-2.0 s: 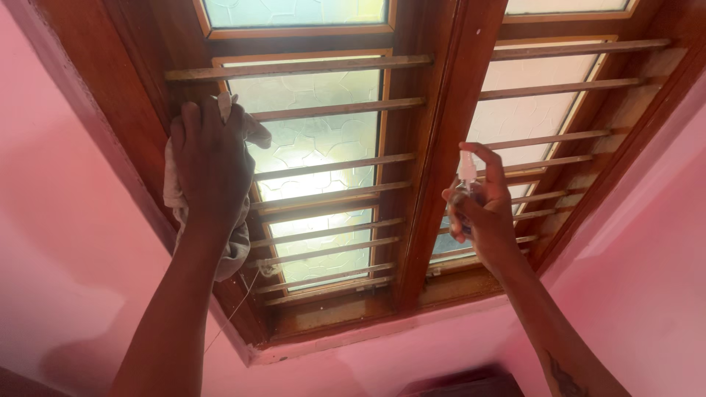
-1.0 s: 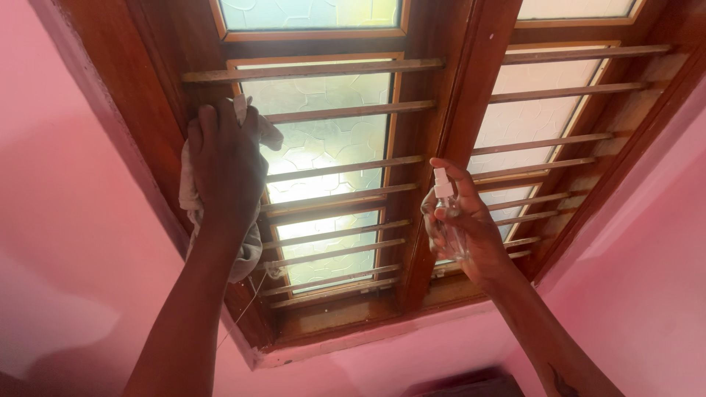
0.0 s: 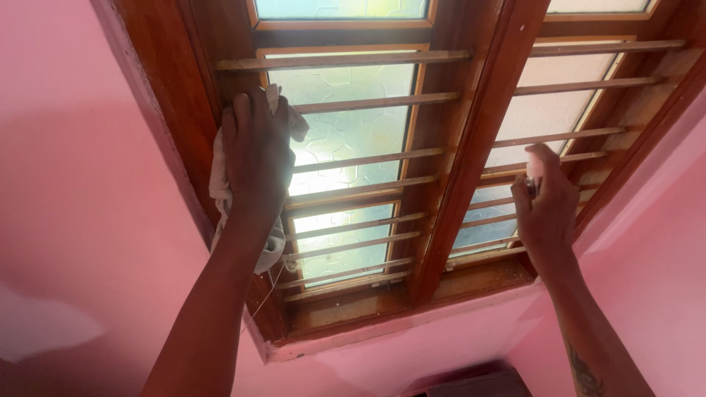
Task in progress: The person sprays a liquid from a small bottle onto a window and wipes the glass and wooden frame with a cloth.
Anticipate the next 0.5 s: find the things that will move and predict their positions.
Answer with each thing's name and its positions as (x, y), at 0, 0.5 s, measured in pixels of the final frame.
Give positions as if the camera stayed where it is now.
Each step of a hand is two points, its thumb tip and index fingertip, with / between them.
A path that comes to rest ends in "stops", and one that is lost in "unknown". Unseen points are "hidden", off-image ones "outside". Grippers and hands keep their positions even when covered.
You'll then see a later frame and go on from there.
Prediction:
small clear spray bottle: (534, 180) (456, 181)
right hand: (520, 174)/(529, 147) (443, 181)/(443, 155)

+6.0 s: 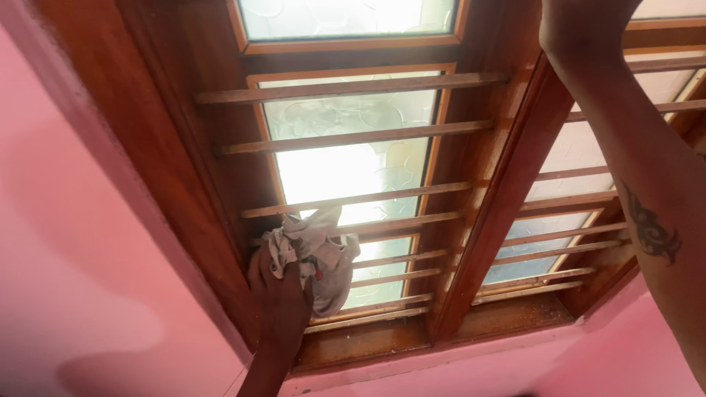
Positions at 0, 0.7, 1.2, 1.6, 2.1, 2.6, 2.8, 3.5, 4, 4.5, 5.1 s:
small clear spray bottle: hidden (426, 194) (428, 182) (428, 185) (429, 176) (425, 180) (424, 181) (422, 176) (426, 182) (429, 261) (417, 275)
grey-beige cloth: (318, 256) (334, 249) (336, 242) (327, 248) (401, 242) (371, 249) (326, 258) (281, 319) (310, 280) (332, 298) (384, 286)
left hand: (307, 278)/(287, 243) (317, 229)/(310, 205) (315, 232)/(310, 203) (315, 279)/(311, 261) (435, 262)/(424, 244) (348, 246)/(344, 230) (308, 267)/(302, 246) (292, 325)/(291, 290) (309, 281)/(307, 249) (330, 301)/(332, 269) (396, 278)/(396, 256)
right hand: (520, 7)/(539, 5) (411, 186)/(422, 183) (413, 181)/(426, 178) (413, 181)/(428, 174) (413, 178)/(428, 176) (410, 182)/(425, 174) (410, 182)/(425, 174) (406, 177)/(420, 171) (408, 177)/(423, 170) (416, 257)/(425, 247) (407, 287)/(413, 264)

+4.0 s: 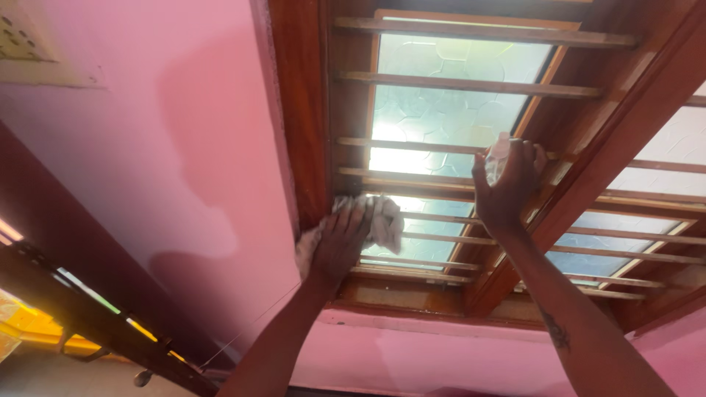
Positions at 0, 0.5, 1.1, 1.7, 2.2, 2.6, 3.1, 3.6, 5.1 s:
small clear spray bottle: (498, 160) (479, 238) (463, 250) (433, 232) (400, 210) (366, 204) (391, 174) (389, 175) (388, 180)
grey-beige cloth: (362, 229) (377, 251) (426, 255) (454, 258) (425, 261) (450, 280) (568, 199) (510, 249) (389, 282)
left hand: (360, 231)/(366, 201) (375, 253)/(383, 225) (440, 251)/(445, 230) (439, 226)/(448, 231) (409, 207)/(401, 195) (375, 201)/(375, 187) (404, 167)/(403, 156) (400, 164)/(400, 155) (399, 166)/(390, 172)
right hand: (480, 152)/(497, 149) (467, 232)/(479, 223) (450, 258)/(461, 239) (419, 248)/(435, 228) (399, 257)/(421, 224) (465, 234)/(450, 230) (557, 174)/(581, 151) (489, 238)/(509, 219) (363, 276)/(359, 262)

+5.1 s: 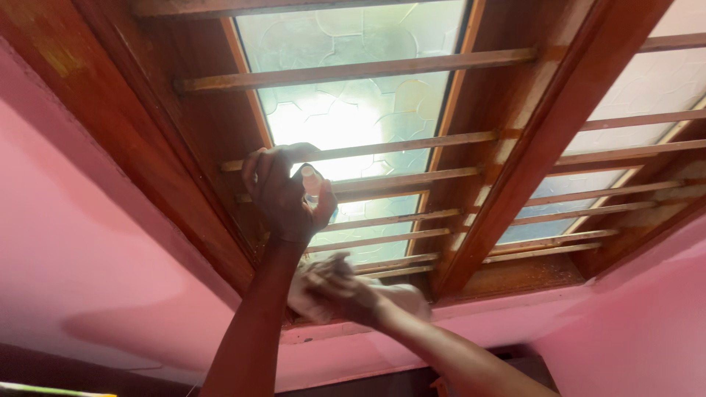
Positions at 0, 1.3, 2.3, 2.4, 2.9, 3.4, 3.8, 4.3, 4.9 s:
grey-beige cloth: (347, 293) (376, 300) (388, 313) (388, 309) (400, 311) (526, 144) (484, 202) (482, 212) (543, 102)
left hand: (322, 172)/(312, 182) (326, 169)/(312, 183) (331, 170)/(321, 172) (331, 171)/(322, 171) (332, 174)/(322, 175) (329, 172)/(320, 173) (329, 172)/(322, 170) (330, 168)/(322, 161) (330, 168)/(321, 170)
right hand: (318, 293)/(309, 281) (364, 322)/(357, 314) (384, 298)/(366, 289) (391, 301)/(369, 287) (400, 301)/(393, 295) (542, 147)/(573, 124) (466, 199)/(475, 187) (479, 190)/(516, 187) (501, 108)/(625, 66)

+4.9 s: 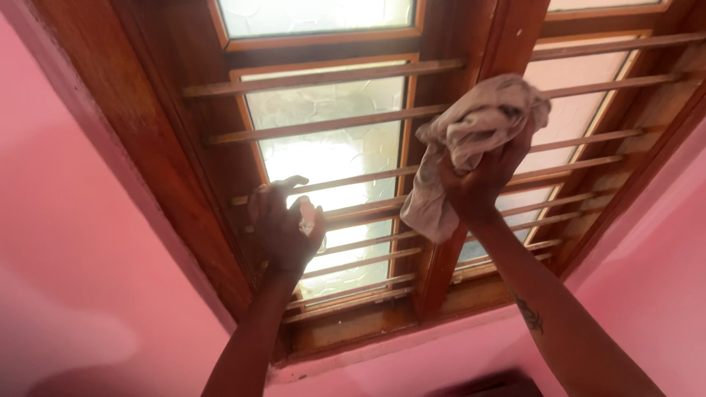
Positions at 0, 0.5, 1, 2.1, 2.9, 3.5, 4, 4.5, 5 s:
small clear spray bottle: (308, 219) (428, 18) outside outside outside outside outside outside outside
grey-beige cloth: (469, 143) (480, 40) (494, 57) outside outside outside outside outside outside
left hand: (316, 206)/(309, 208) outside outside outside outside outside outside outside outside
right hand: (442, 149)/(513, 117) outside (456, 59)/outside outside outside outside outside unknown

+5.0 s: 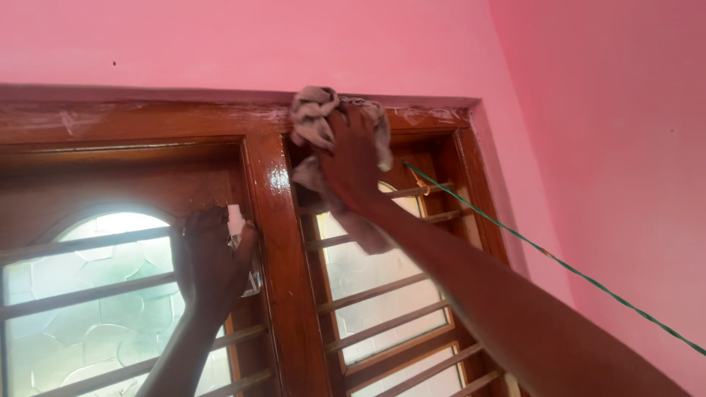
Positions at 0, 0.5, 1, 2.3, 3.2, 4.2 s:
small clear spray bottle: (244, 251) (245, 254) (237, 252) (219, 254) (263, 214) (313, 216)
grey-beige cloth: (336, 154) (305, 170) (366, 175) (324, 182) (408, 158) hidden
left hand: (252, 225)/(236, 226) (255, 227)/(230, 212) (246, 223)/(224, 220) (231, 225)/(212, 234) (275, 180)/(261, 193) (320, 197)/(303, 191)
right hand: (314, 159)/(313, 108) (294, 166)/(272, 116) (352, 162)/(347, 113) (324, 159)/(304, 135) (393, 150)/(384, 105) unknown

